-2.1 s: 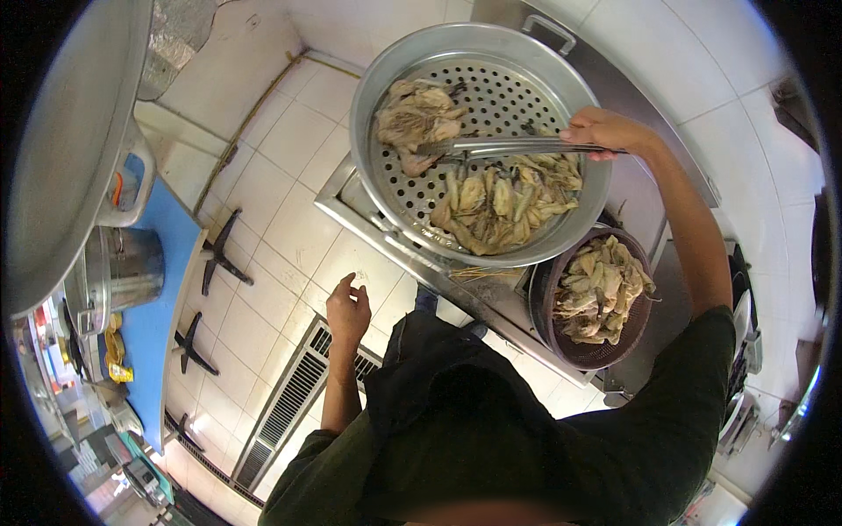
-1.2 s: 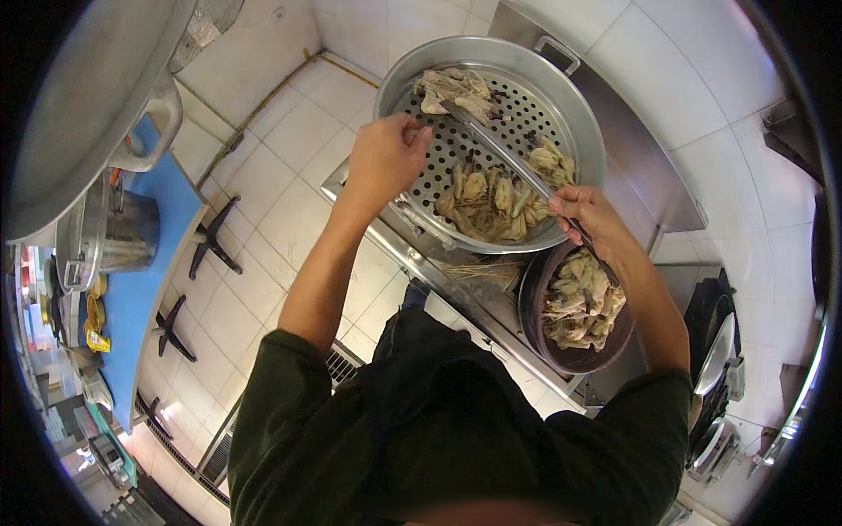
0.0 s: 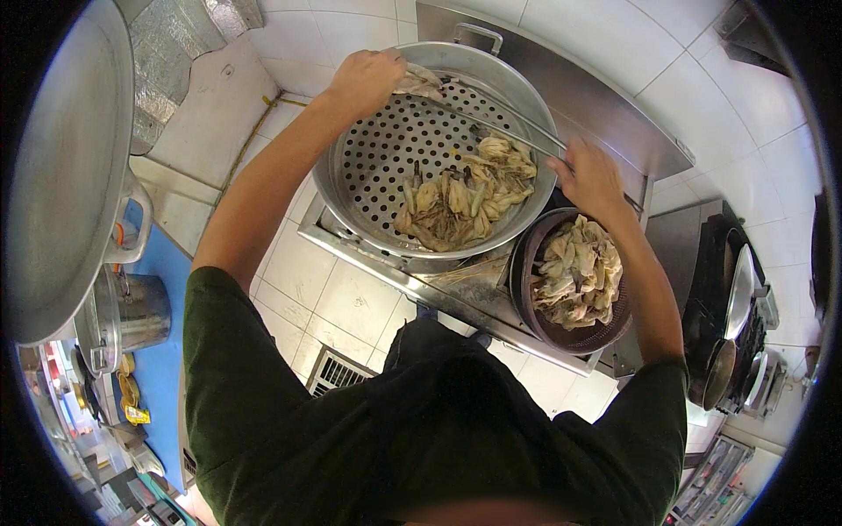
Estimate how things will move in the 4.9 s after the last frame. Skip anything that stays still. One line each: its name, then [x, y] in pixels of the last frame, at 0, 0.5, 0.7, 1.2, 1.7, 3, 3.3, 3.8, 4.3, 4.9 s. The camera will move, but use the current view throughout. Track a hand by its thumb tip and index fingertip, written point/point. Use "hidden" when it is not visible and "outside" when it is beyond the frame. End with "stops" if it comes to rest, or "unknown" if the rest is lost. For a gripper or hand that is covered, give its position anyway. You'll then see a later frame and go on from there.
long metal tongs: [526, 131] [519, 127] [561, 162] [641, 308] [614, 353] [628, 233] [571, 195] [496, 191] [466, 171] [615, 264]
pale steamed chicken: [417, 83] [411, 95] [448, 98] [602, 227] [547, 293] [574, 314] stops
yellowish steamed chicken: [443, 210] [443, 210] [443, 210] [443, 210] [443, 210] [443, 210] [443, 210] [394, 203] [368, 166] [567, 183]
thin bamboo skewer: hidden [400, 60] [441, 19] [421, 204] [412, 302] hidden hidden hidden hidden hidden
left hand: [380, 81]/[390, 72] [386, 37]/[388, 32] outside [188, 280]/[194, 272] [368, 305]/[368, 305] [386, 173]/[381, 163] [304, 196]/[305, 188] [284, 253]/[286, 251] [336, 250]/[334, 239] [576, 261]/[585, 257]
right hand: [553, 160]/[571, 156] [548, 145]/[550, 130] [588, 190]/[591, 178] [649, 374]/[652, 365] [631, 381]/[640, 366] [677, 306]/[689, 308] [632, 199]/[649, 193] [553, 190]/[577, 186] [515, 189]/[527, 197] [626, 343]/[623, 343]

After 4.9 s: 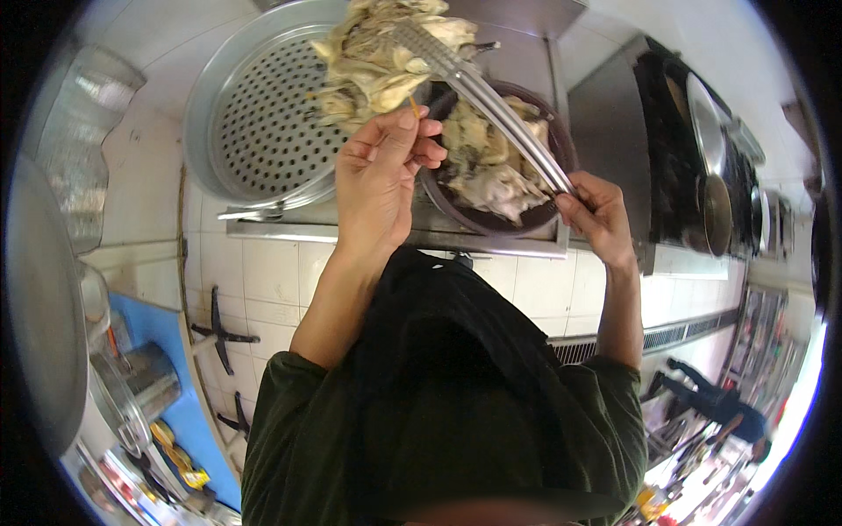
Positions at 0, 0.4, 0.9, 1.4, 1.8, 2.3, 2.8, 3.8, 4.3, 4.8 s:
long metal tongs: [500, 116] [567, 205] [556, 238] [612, 265] [554, 130] [432, 14] [406, 9] [367, 67] [317, 75] [285, 91]
yellowish steamed chicken: [388, 59] [536, 134] [538, 149] [546, 151] stops
yellowish steamed chicken: [350, 87] [350, 87] [350, 87] [350, 87] [350, 87] [350, 87] [346, 99] [285, 120] [255, 123] [254, 120]
thin bamboo skewer: [413, 104] [453, 172] [481, 227] [366, 218] [383, 198] hidden hidden hidden hidden hidden
left hand: [402, 119]/[422, 113] [527, 168]/[531, 167] [459, 257]/[457, 262] [360, 249]/[357, 252] [368, 226]/[365, 217] [338, 259]/[330, 250] [329, 260]/[322, 251] [323, 267]/[316, 259] [321, 275]/[314, 268] [264, 265]/[256, 261]
right hand: [558, 197]/[558, 199] [578, 273]/[575, 278] [559, 279]/[550, 281] [623, 324]/[627, 327] [594, 211]/[611, 206] outside outside [428, 48]/[427, 31] [363, 62]/[373, 46] [319, 76]/[325, 67]

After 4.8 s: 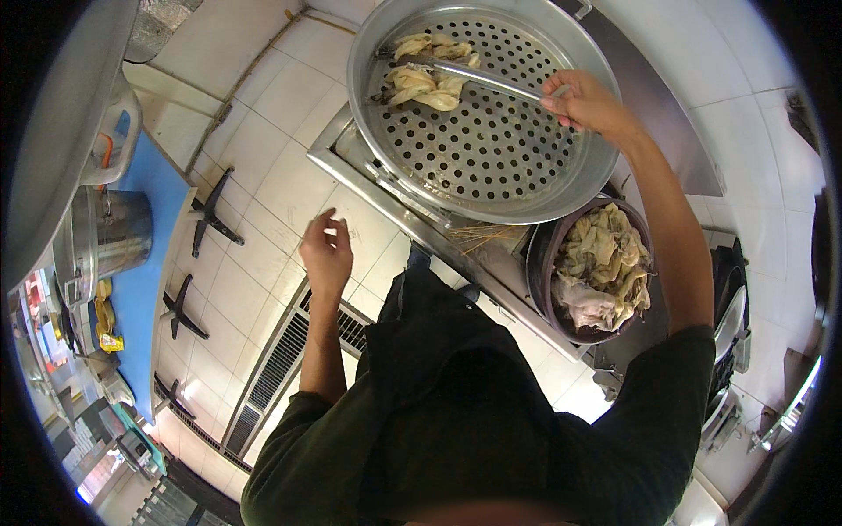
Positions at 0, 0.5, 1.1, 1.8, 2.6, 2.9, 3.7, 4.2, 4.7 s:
long metal tongs: [493, 80] [580, 123] [659, 287] [605, 360] [600, 318] [620, 296] [354, 290] [112, 314] [89, 305]
yellowish steamed chicken: [429, 71] [518, 53] [686, 271] [664, 319] [628, 279] stops
left hand: [342, 221]/[334, 211] [493, 161]/[479, 143] [612, 296]/[607, 299] [457, 118]/[452, 115] [364, 211]/[343, 181] [260, 327]/[247, 316] [217, 418]/[214, 413] [197, 413]/[196, 411] [200, 420]/[203, 419]
right hand: [540, 101]/[545, 95] [617, 206]/[627, 182] [638, 352]/[649, 345] [590, 411]/[595, 417] [576, 329]/[589, 325] [579, 330]/[590, 327] [361, 330]/[378, 326] [147, 327]/[145, 323] [79, 283]/[80, 282]

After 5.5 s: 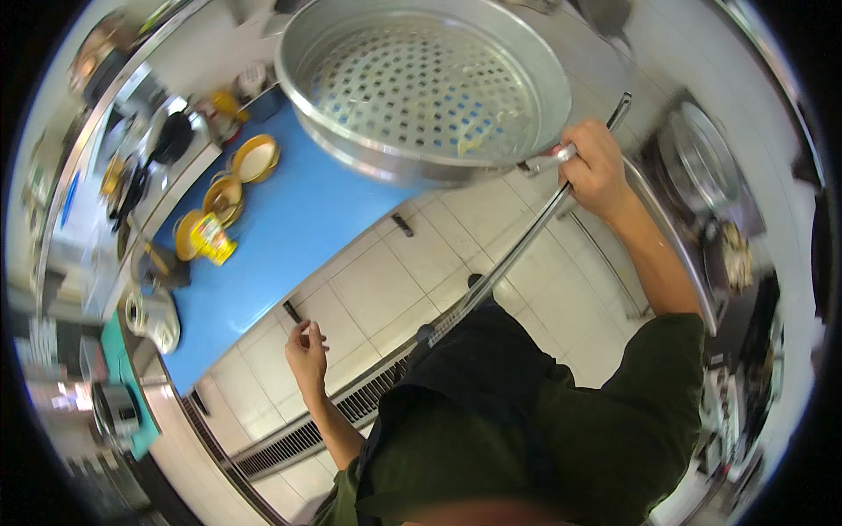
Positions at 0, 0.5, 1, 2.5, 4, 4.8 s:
long metal tongs: [533, 230] [659, 349] [721, 372] [748, 407] [787, 330] [785, 321]
perforated aluminium steamer tray: [421, 89] [638, 211] [735, 261] [704, 146] stops
left hand: [313, 321]/[312, 321] [555, 164]/[535, 192] [698, 213]/[690, 215] [688, 125]/[684, 129] [653, 119]/[637, 124] [657, 275]/[650, 286]
right hand: [565, 157]/[566, 154] [684, 322]/[691, 327] [746, 354]/[749, 357] [739, 391]/[734, 398] [784, 338]/[787, 342] [783, 331]/[782, 339]

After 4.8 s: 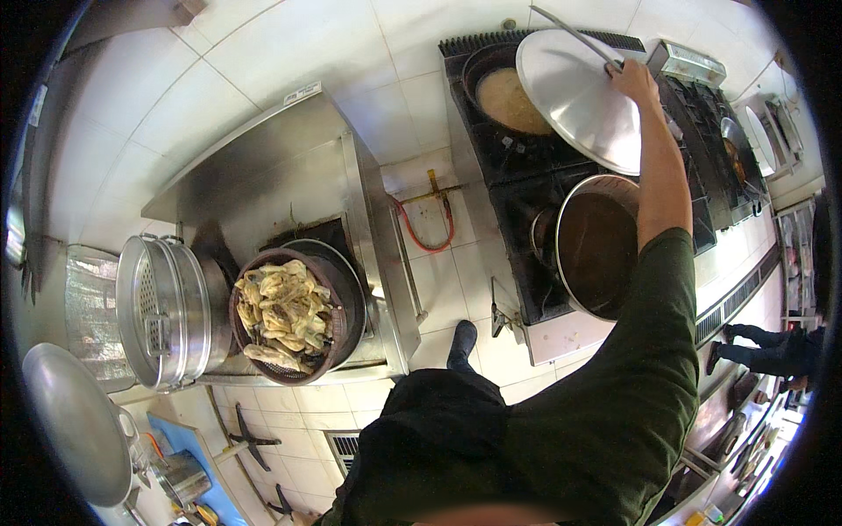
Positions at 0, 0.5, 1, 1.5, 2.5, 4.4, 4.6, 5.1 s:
long metal tongs: [592, 46] outside [91, 211] [100, 273] [120, 273] [377, 237] [354, 230] [255, 240]
pale steamed chicken: [272, 356] [272, 356] [272, 356] [272, 356] [272, 356] [338, 365] [334, 368] [300, 382]
yellowish steamed chicken: [297, 316] [297, 316] [297, 316] [297, 316] [297, 316] [336, 343] [320, 349] [273, 366]
brown plastic colander: [288, 316] [288, 316] [288, 316] [288, 316] [288, 316] [323, 344] [314, 353] [280, 372]
metal basin: [311, 305] [311, 305] [311, 305] [311, 305] [311, 305] hidden hidden [304, 360]
domed aluminium steamer lid: [585, 100] [527, 74] [147, 299] [128, 345] [142, 358] [147, 385] stops
left hand: [275, 444]/[285, 452] [310, 497]/[312, 500] [325, 503]/[326, 508] [346, 521]/[348, 524] [320, 510]/[322, 512] [302, 402]/[297, 378] [305, 415]/[298, 390] [308, 441]/[302, 422]
right hand: [609, 66]/[626, 70] [547, 5]/outside [91, 230]/[90, 196] [99, 315]/[99, 301] [120, 317]/[116, 296] [394, 271]/[391, 271] [380, 264]/[379, 260] [301, 272]/[299, 264]

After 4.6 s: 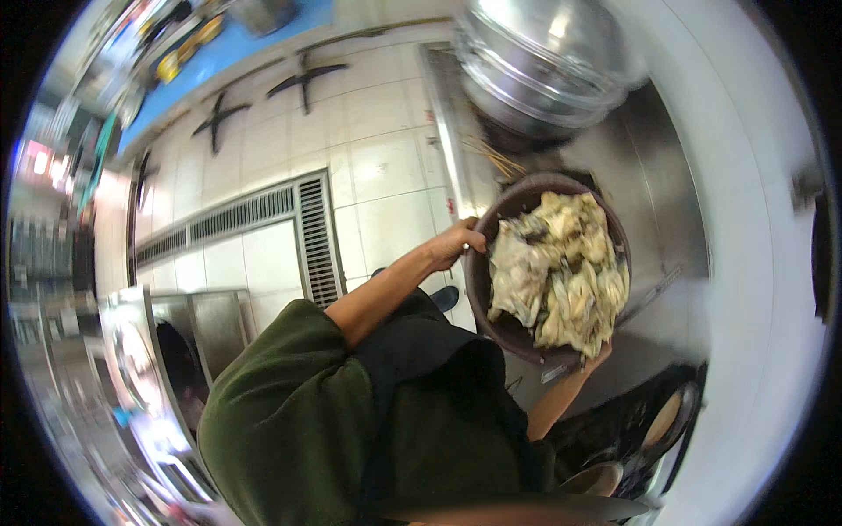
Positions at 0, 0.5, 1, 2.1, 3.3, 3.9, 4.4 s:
long metal tongs: [631, 310] [657, 238] [601, 125] [630, 193] [678, 189] [740, 280] [745, 313]
pale steamed chicken: [518, 276] [524, 257] [520, 305] [655, 383] [653, 365] stops
yellowish steamed chicken: [579, 300] [600, 265] [594, 243] [685, 313] [647, 294] stops
brown plastic colander: [549, 268] [556, 240] [525, 272] [653, 350] [624, 345] stops
metal basin: hidden [542, 258] hidden hidden [593, 332] stops
rectangular steel tray: hidden [190, 449] [190, 449] [190, 449] [524, 490] [561, 489] [558, 493]
left hand: [480, 248]/[492, 229] [467, 264]/[469, 242] [479, 372]/[447, 336] [650, 430]/[634, 423] [568, 463]/[560, 452] [595, 465]/[596, 448] [602, 462]/[600, 448]
right hand: [604, 330]/[599, 322] [619, 268]/[615, 256] [606, 187]/[581, 172] [640, 237]/[630, 218] [697, 204]/[691, 191] [757, 255]/[761, 238] [758, 286]/[763, 280]

